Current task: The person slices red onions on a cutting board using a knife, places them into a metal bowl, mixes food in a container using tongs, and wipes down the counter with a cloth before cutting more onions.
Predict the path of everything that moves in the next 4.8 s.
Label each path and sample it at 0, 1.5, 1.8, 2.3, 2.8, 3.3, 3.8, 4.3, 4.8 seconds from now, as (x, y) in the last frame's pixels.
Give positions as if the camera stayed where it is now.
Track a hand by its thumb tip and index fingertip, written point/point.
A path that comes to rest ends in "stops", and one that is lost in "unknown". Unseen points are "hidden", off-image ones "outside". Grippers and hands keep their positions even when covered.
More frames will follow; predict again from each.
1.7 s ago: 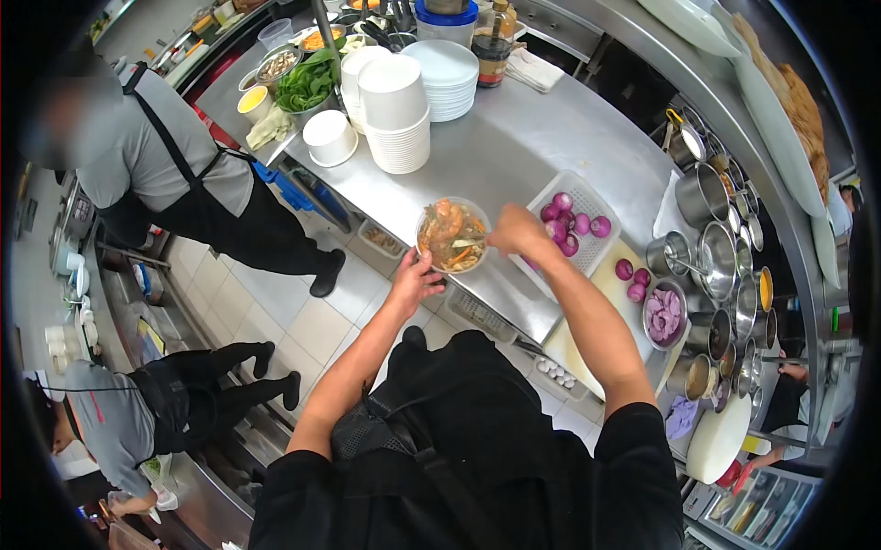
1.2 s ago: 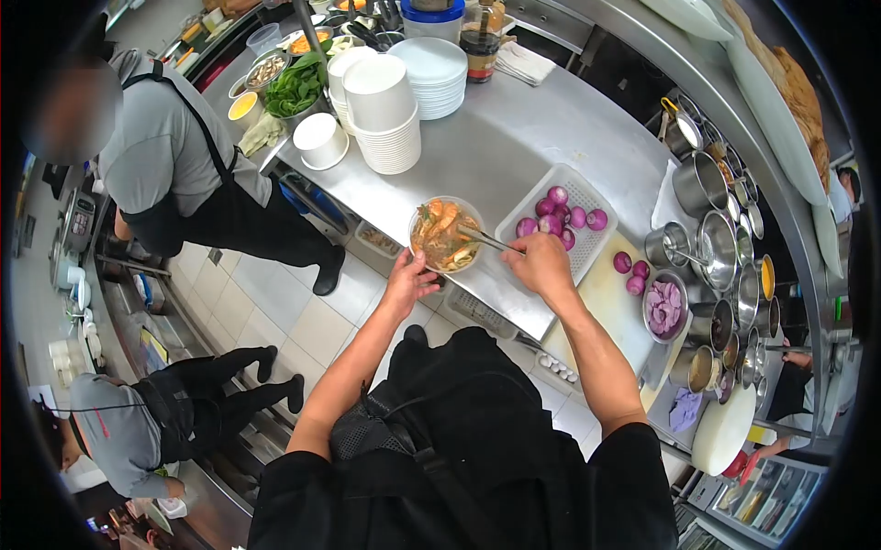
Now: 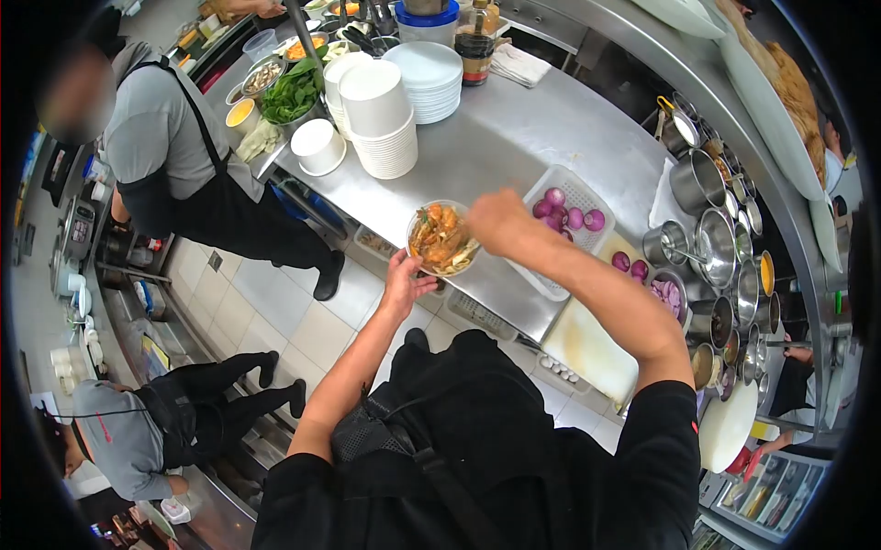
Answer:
metal tongs: (464, 234) (466, 217) (461, 222) (474, 232) (480, 225) (480, 247) (476, 220) (486, 224) (476, 215)
right hand: (488, 230)/(486, 230) (490, 208)/(490, 206) (474, 213)/(476, 207) (487, 241)/(488, 240) (504, 251)/(504, 246) (504, 267)/(505, 266) (502, 223)/(505, 223) (509, 235)/(517, 234) (491, 221)/(500, 219)

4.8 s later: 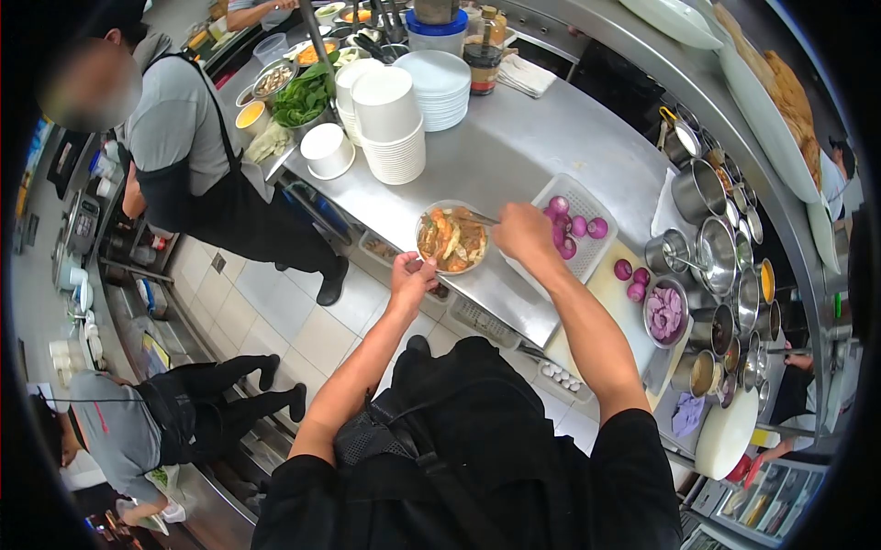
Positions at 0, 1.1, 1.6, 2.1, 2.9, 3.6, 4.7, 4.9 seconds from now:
clear round container of food: (453, 238) (454, 237) (452, 237) (452, 238) (372, 355) (302, 496) (230, 538) hidden
metal tongs: (483, 220) (480, 241) (484, 248) (481, 240) (410, 333) (295, 478) (284, 403) (416, 373)
left hand: (432, 258)/(417, 255) (433, 258)/(419, 257) (433, 259)/(422, 259) (433, 265)/(423, 257) (375, 392)/(354, 359) (321, 518)/(300, 496) (250, 516)/(248, 520) (324, 470)/(314, 461)
right hand: (498, 226)/(506, 224) (506, 251)/(507, 250) (516, 250)/(515, 251) (503, 247)/(509, 246) (428, 350)/(435, 341) (275, 497)/(273, 494) (284, 436)/(284, 418) (436, 381)/(458, 361)

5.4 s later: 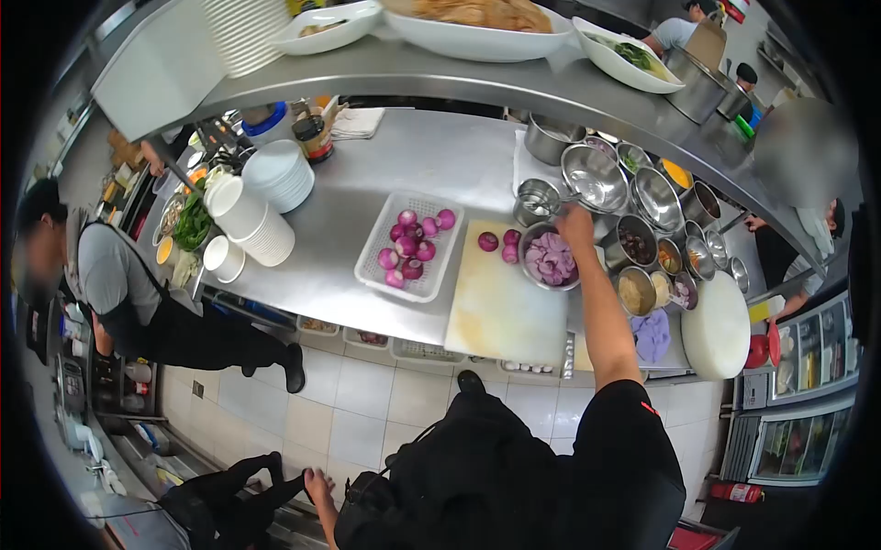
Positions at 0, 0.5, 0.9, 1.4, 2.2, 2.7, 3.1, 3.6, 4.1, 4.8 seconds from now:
purple cloth: (651, 334) (650, 326) (644, 353) (411, 312) (470, 124) (433, 255) (456, 122) (419, 214) (326, 237) (375, 290)
white plastic basket of red onions: (410, 245) (410, 245) (404, 249) (332, 268) (323, 254) (321, 261) (317, 258) (322, 265) (317, 326) (272, 358)
left hand: (318, 468)/(308, 464) (364, 333)/(360, 327) (357, 278)/(359, 275) (290, 298)/(294, 293) (283, 295)/(290, 294) (285, 296)/(291, 293) (283, 297)/(291, 296) (309, 303)/(283, 297) (306, 380)/(300, 362) (279, 420)/(267, 402)
right hand: (559, 219)/(565, 208) (667, 321)/(672, 318) (648, 346)/(651, 353) (404, 326)/(425, 305) (455, 126)/(461, 121) (395, 262)/(402, 237) (432, 128)/(436, 126) (400, 215)/(393, 200) (326, 253)/(317, 238) (386, 275)/(380, 272)

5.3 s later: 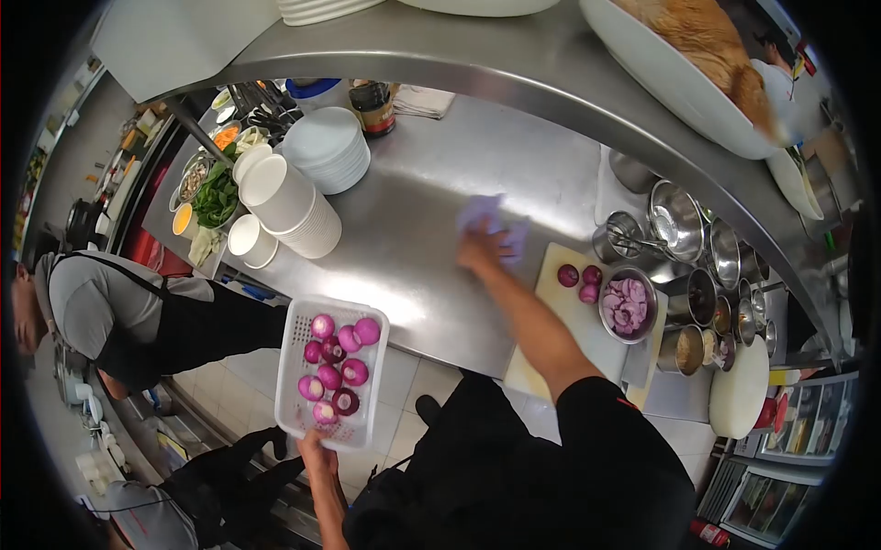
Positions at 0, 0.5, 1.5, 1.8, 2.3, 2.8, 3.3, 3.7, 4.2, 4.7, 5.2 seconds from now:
purple cloth: (493, 230) (466, 422) (670, 399) stops
white plastic basket of red onions: (332, 371) (420, 317) (501, 311) stops
large steel knife: (633, 368) (633, 368) (643, 368) (623, 416) (607, 405) (596, 392) (581, 377) (585, 379) (587, 382) (583, 378) (589, 374)
light purple peeled onion: (588, 293) (588, 293) (588, 293) (587, 306) (582, 367) (580, 365) (584, 363) (579, 363) stops
left hand: (320, 431)/(307, 404) (393, 361)/(382, 334) (589, 330)/(591, 300) (594, 316)/(590, 294) (583, 375)/(593, 353) (578, 373)/(584, 360) (580, 371)/(586, 360) (578, 368)/(583, 360) (575, 363)/(581, 361) stops
right hand: (466, 253)/(470, 229) (476, 432)/(467, 419) (628, 411)/(647, 388) (632, 447)/(628, 440) (617, 434)/(620, 424) (608, 432)/(611, 426) (594, 415)/(596, 407) (597, 415)/(600, 406) (601, 418)/(600, 409) (599, 415)/(599, 407) (602, 406)/(605, 396)

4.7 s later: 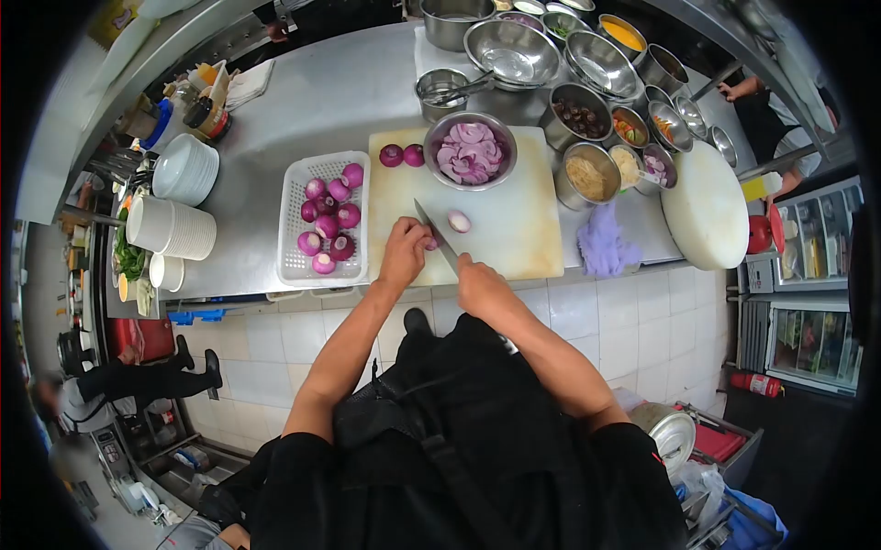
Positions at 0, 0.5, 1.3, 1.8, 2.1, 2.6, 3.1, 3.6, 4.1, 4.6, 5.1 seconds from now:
large steel knife: (445, 247) (459, 243) (445, 249) (443, 252) (441, 252) (437, 268) (459, 259) (448, 251) (440, 248) (439, 250) (447, 251)
light purple peeled onion: (429, 239) (432, 239) (433, 241) (435, 242) (437, 239) (436, 232) (435, 224) (428, 242) (428, 242) (436, 236) (449, 230)
left hand: (425, 237)/(429, 234) (427, 240)/(433, 236) (429, 245)/(429, 243) (423, 244)/(426, 243) (422, 244)/(426, 241) (462, 228)/(470, 220) (426, 232)/(424, 218) (419, 240)/(421, 234) stops

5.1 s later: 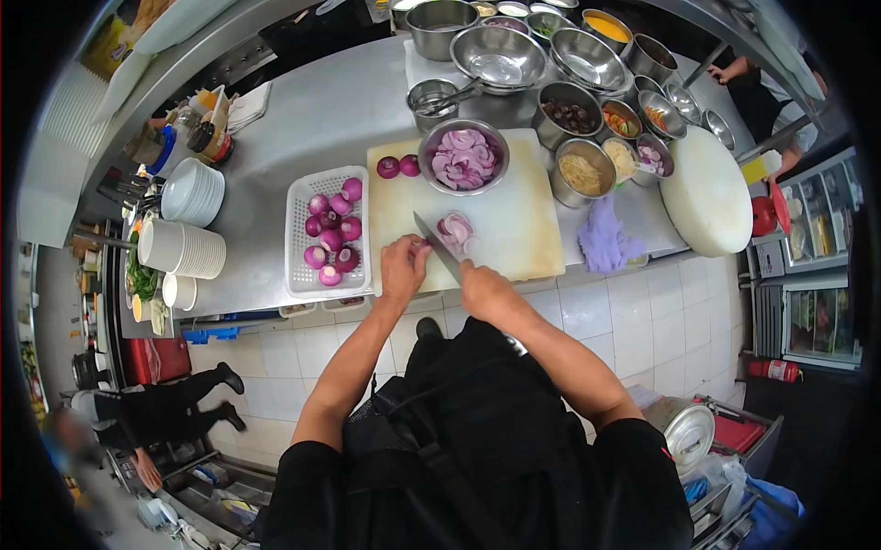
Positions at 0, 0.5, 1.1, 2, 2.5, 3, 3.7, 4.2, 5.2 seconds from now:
large steel knife: (446, 256) (439, 256) (437, 258) (532, 263) (456, 294) (519, 251) (499, 271) (479, 263) (451, 255)
light purple peeled onion: (447, 235) (445, 240) (447, 238) (459, 234) (438, 240) (471, 153) hidden hidden hidden
dark red peeled onion: (387, 166) (387, 166) (387, 166) (387, 166) (387, 166) (387, 166) (409, 206) (428, 241) (421, 241)
left hand: (423, 250)/(422, 245) (422, 255)/(424, 253) (421, 255)/(423, 253) (468, 265)/(463, 213) (451, 233)/(440, 220) (469, 146)/(460, 129) (390, 181)/(393, 165) (435, 254)/(421, 223) (424, 245)/(423, 234)
right hand: (471, 284)/(472, 273) (468, 292)/(465, 278) (467, 288)/(464, 277) (551, 292)/(550, 288) (459, 291)/(466, 298) (533, 273)/(528, 274) (512, 293)/(517, 297) (497, 292)/(502, 285) (478, 287)/(477, 275)

